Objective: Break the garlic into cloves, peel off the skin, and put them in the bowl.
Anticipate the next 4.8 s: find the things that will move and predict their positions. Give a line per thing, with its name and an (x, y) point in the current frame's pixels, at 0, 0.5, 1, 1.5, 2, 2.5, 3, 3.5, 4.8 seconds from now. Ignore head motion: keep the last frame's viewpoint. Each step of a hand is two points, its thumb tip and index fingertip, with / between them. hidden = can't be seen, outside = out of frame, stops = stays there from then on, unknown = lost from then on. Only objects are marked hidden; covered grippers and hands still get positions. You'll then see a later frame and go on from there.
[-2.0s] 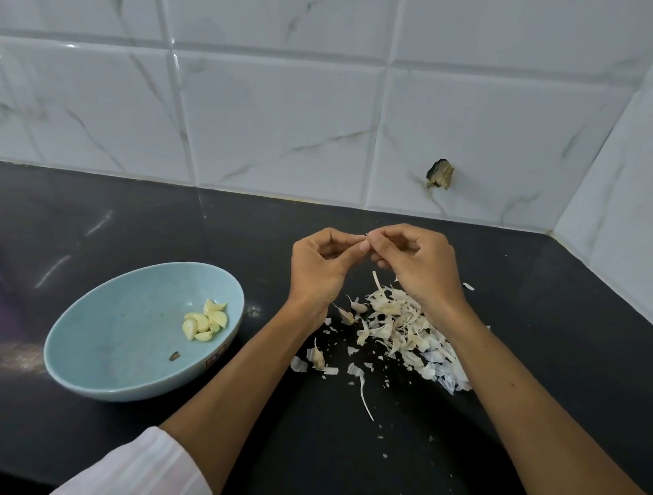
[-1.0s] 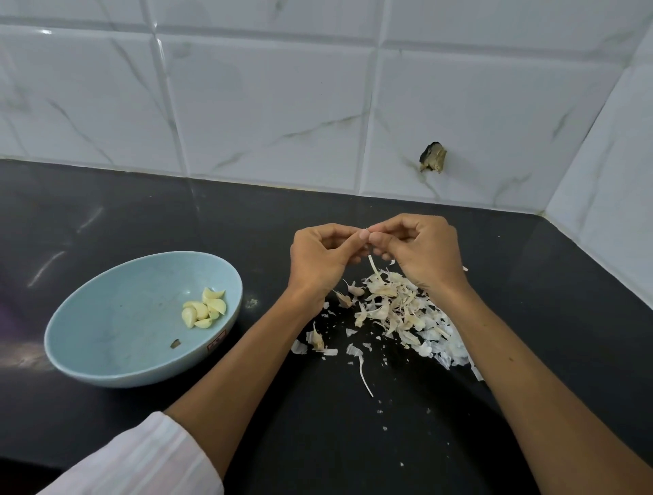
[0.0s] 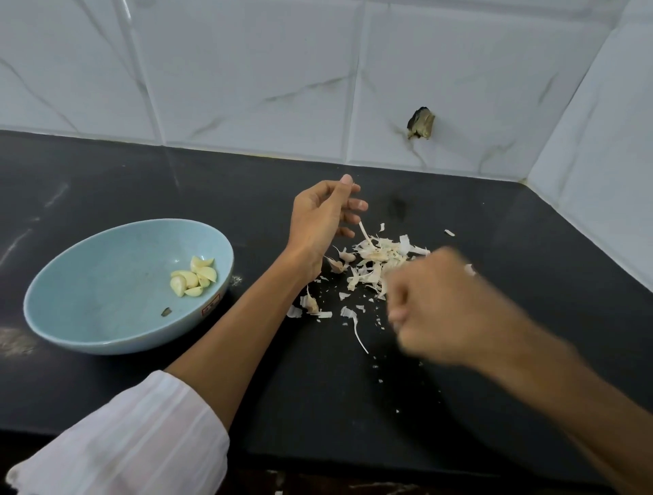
small slender garlic clove: (369, 236) (375, 258) (392, 197) (394, 206) (398, 206) (402, 202) (369, 182) (358, 186) (381, 196)
left hand: (345, 179)/(355, 192) (358, 189)/(365, 192) (384, 203)/(390, 194) (385, 205)/(396, 207) (390, 206)/(404, 210) (394, 201)/(409, 204) (368, 186)/(378, 181) (353, 183)/(362, 185) (378, 195)/(380, 192)
right hand: (399, 315)/(399, 320) (380, 256)/(377, 257) (398, 194)/(386, 198) (403, 199)/(396, 188) (411, 193)/(411, 200) (426, 178)/(416, 195) (380, 226)/(372, 225) (403, 196)/(406, 196) (381, 222)/(377, 216)

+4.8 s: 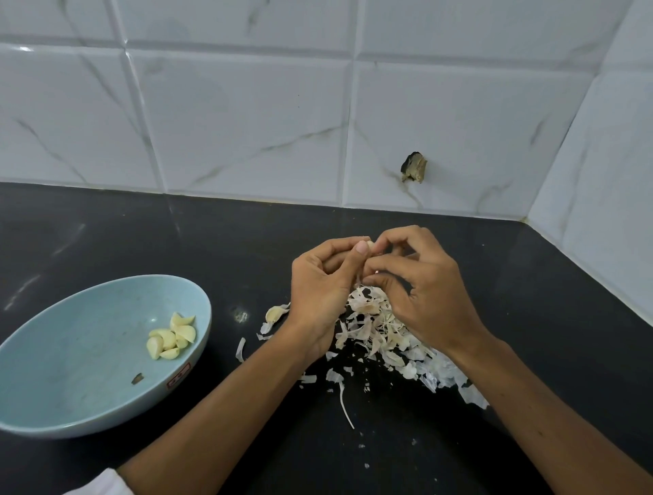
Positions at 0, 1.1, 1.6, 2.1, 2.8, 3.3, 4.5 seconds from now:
small slender garlic clove: (368, 247) (381, 251) (390, 247) (385, 252) (364, 238) (379, 247) (377, 248)
left hand: (365, 247)/(367, 243) (376, 247)/(384, 252) (386, 259)/(389, 249) (382, 262)/(383, 250) (362, 242)/(370, 239) (374, 249)/(382, 245) (379, 250)/(378, 248)
right hand: (369, 274)/(365, 268) (385, 251)/(387, 239) (397, 240)/(400, 240) (396, 250)/(391, 252) (382, 270)/(377, 275) (382, 259)/(383, 256) (386, 252)/(385, 241)

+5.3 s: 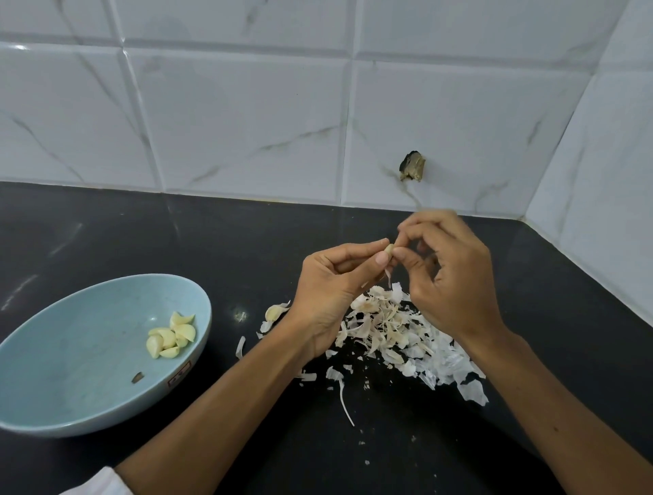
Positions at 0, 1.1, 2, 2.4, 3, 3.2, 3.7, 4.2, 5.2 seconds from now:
small slender garlic clove: (389, 251) (381, 245) (393, 256) (386, 261) (371, 248) (349, 237) (365, 237) (377, 241) (386, 252)
left hand: (387, 262)/(390, 246) (380, 254)/(379, 244) (389, 262)/(390, 249) (385, 258)/(385, 242) (371, 251)/(364, 240) (350, 240)/(343, 231) (363, 237)/(362, 233) (378, 248)/(382, 246) (388, 261)/(385, 252)
right hand: (396, 246)/(396, 249) (391, 246)/(390, 239) (409, 252)/(402, 257) (400, 257)/(396, 261) (388, 266)/(381, 268) (374, 280)/(366, 280) (397, 255)/(390, 250) (389, 244)/(387, 239) (406, 261)/(398, 259)

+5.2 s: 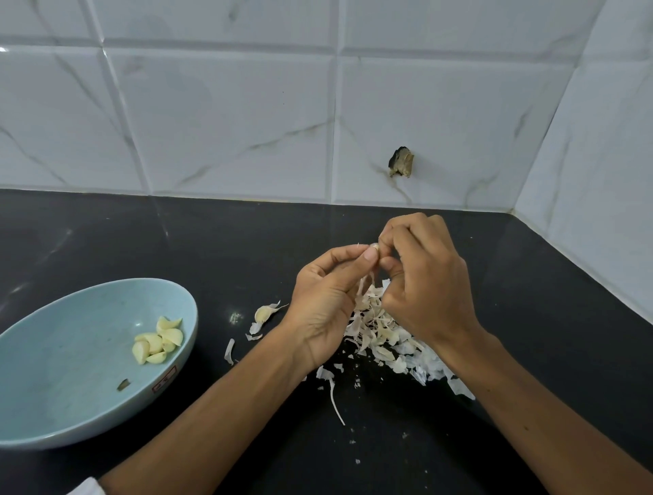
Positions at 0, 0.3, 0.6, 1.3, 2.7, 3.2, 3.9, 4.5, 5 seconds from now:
small slender garlic clove: (373, 249) (368, 245) (358, 244) (358, 246) (369, 248) (364, 243) (374, 252) (374, 253) (349, 249)
left hand: (376, 258)/(373, 249) (363, 246)/(361, 247) (354, 242)/(347, 238) (353, 244)/(354, 235) (366, 251)/(365, 236) (358, 247)/(355, 238) (373, 258)/(374, 244) (377, 265)/(376, 243) (354, 254)/(349, 233)
right hand: (394, 257)/(386, 255) (393, 257)/(382, 259) (393, 262)/(379, 263) (375, 237)/(380, 232) (379, 241)/(377, 245) (371, 241)/(372, 242) (381, 249)/(377, 257) (396, 243)/(387, 252) (388, 266)/(391, 255)

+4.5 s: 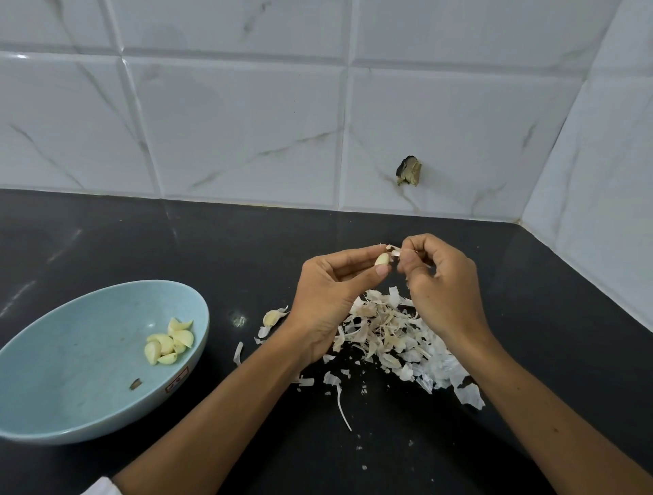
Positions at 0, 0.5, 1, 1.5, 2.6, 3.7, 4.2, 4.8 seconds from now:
small slender garlic clove: (382, 260) (357, 256) (370, 262) (374, 266) (188, 304) hidden (185, 322) (185, 322)
pinkish garlic clove: hidden hidden hidden hidden (314, 328) (314, 328) (316, 322) (338, 280)
left hand: (385, 273)/(384, 251) (363, 261)/(357, 241) (368, 265)/(365, 255) (370, 269)/(364, 259) (162, 263)/(162, 268) (258, 254)/(259, 251) (334, 231)/(337, 230) (347, 248)/(355, 244)
right hand: (404, 251)/(395, 260) (396, 273)/(399, 263) (420, 279)/(396, 281) (396, 266)/(395, 257) (182, 301)/(181, 295) (313, 280)/(302, 281) (318, 321)/(315, 321) (353, 252)/(349, 242)

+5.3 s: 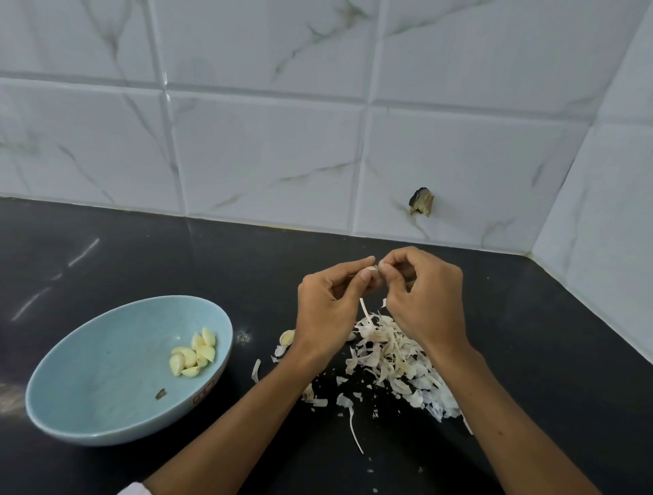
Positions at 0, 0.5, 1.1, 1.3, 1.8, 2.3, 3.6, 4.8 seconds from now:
pinkish garlic clove: (372, 270) (357, 267) (371, 274) (369, 273) (360, 267) (363, 268) (375, 277) hidden
left hand: (366, 273)/(370, 259) (355, 268)/(356, 259) (367, 277)/(367, 270) (361, 276)/(364, 269) (357, 273)/(351, 265) (363, 280)/(355, 269) (364, 276)/(357, 269) (331, 256)/(343, 265)
right hand: (384, 265)/(381, 267) (381, 272)/(375, 266) (381, 268)/(378, 273) (383, 273)/(377, 276) (404, 291)/(382, 288) (410, 282)/(390, 259) (372, 280)/(372, 264) (397, 380)/(391, 385)

